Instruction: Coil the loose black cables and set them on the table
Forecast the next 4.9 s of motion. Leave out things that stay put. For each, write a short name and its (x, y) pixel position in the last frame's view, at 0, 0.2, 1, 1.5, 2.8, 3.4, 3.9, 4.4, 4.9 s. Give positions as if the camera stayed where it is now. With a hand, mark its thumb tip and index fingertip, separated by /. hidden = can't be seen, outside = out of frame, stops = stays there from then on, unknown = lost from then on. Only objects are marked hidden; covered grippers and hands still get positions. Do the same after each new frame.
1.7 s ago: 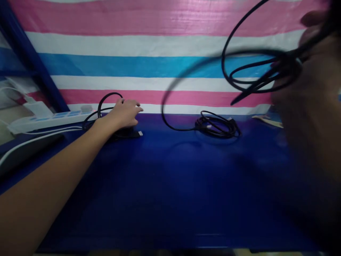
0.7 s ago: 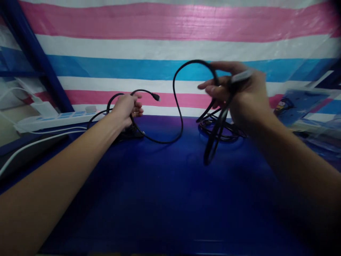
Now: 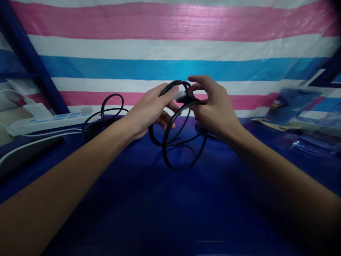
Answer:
black HDMI cable: (180, 124) (186, 129) (186, 119) (185, 116) (187, 117) (185, 118) (179, 118) (231, 107) (222, 123)
left hand: (182, 87)/(183, 95) (207, 99)/(200, 110) (173, 117)/(175, 115) (172, 115)/(174, 115) (171, 110)/(176, 100) (177, 109)/(174, 111) (171, 110)/(171, 108) (217, 100)/(218, 101) (209, 123)/(206, 123)
right hand: (192, 105)/(185, 81) (199, 104)/(191, 100) (191, 112)/(193, 116) (195, 113)/(196, 119) (195, 102)/(193, 108) (194, 106)/(191, 105) (189, 109)/(186, 108) (242, 108)/(238, 106) (229, 127)/(230, 127)

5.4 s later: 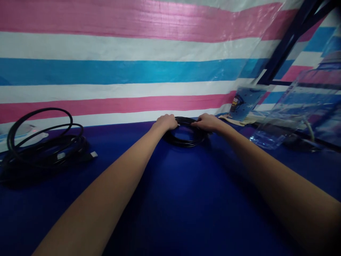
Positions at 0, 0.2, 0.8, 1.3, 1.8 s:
black HDMI cable: (47, 146) (47, 146) (47, 146) (47, 146) (65, 134)
left hand: (179, 125)/(174, 122) (179, 124)/(175, 119) (170, 97)/(169, 102) (26, 117)/(29, 103) (39, 147)/(37, 132)
right hand: (192, 125)/(197, 128) (191, 125)/(195, 126) (198, 112)/(198, 115) (82, 170)/(84, 157) (103, 140)/(96, 141)

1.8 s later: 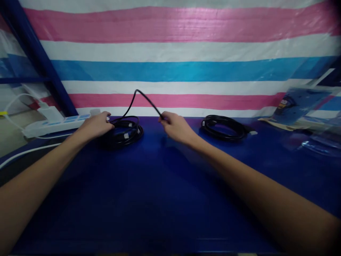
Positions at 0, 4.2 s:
black HDMI cable: (131, 117) (119, 99)
left hand: (114, 125)/(110, 115) (87, 65)/(99, 90)
right hand: (164, 124)/(157, 124) (143, 105)/(149, 96)

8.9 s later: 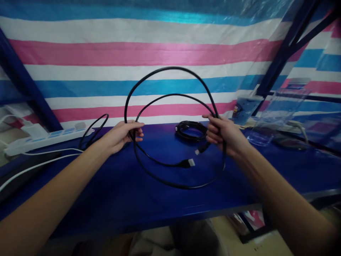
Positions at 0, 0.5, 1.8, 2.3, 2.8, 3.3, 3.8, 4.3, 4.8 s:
black HDMI cable: (175, 128) (166, 132) (176, 135) (177, 126) (171, 129) (165, 122) (163, 130) (162, 131) (161, 130)
left hand: (146, 125)/(143, 126) (158, 74)/(169, 72) (180, 107)/(190, 89) (146, 96)/(149, 100) (152, 121)/(151, 117) (142, 116)/(144, 114) (150, 124)/(145, 124) (150, 126)/(145, 124) (145, 116)/(137, 128)
right hand: (204, 117)/(202, 117) (170, 85)/(163, 88) unknown

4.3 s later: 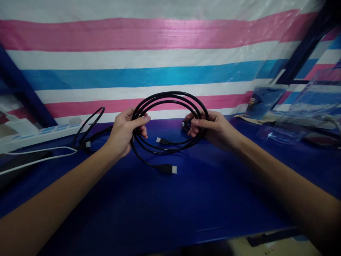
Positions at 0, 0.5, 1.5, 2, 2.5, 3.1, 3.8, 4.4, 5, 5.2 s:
black HDMI cable: (169, 126) (168, 125) (167, 120) (181, 127) (174, 131) (169, 128) (170, 132) (169, 134) (172, 136) (170, 133)
left hand: (153, 119)/(148, 117) (147, 105)/(136, 123) (150, 111)/(147, 115) (161, 120)/(143, 135) (171, 124)/(170, 116) (150, 109)/(133, 125) (171, 105)/(164, 110) (153, 125)/(158, 115) (166, 135)/(148, 145) (164, 129)/(145, 142)
right hand: (189, 124)/(186, 121) (188, 122)/(182, 123) (173, 110)/(178, 107) (186, 117)/(185, 113) (183, 126)/(169, 104) (180, 119)/(180, 114) (178, 120)/(175, 115) (181, 127)/(179, 126) (184, 139)/(179, 140) (184, 130)/(179, 132)

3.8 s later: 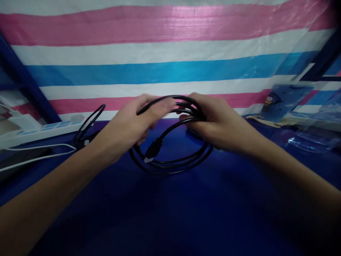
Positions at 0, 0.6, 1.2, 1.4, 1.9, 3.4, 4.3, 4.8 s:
black HDMI cable: (172, 135) (171, 137) (174, 138) (173, 136) (180, 139) (210, 131) (210, 124) (211, 126)
left hand: (173, 103)/(166, 109) (152, 126)/(159, 114) (168, 138)/(146, 149) (166, 132)/(143, 145) (169, 137)/(169, 147) (205, 122)/(198, 117) (200, 121)/(198, 118) (189, 123)/(190, 122)
right hand: (182, 121)/(179, 115) (185, 130)/(183, 128) (188, 144)/(182, 144) (189, 133)/(183, 135) (190, 134)/(186, 131) (219, 125)/(219, 122) (222, 119)/(224, 121) (226, 118)/(224, 122)

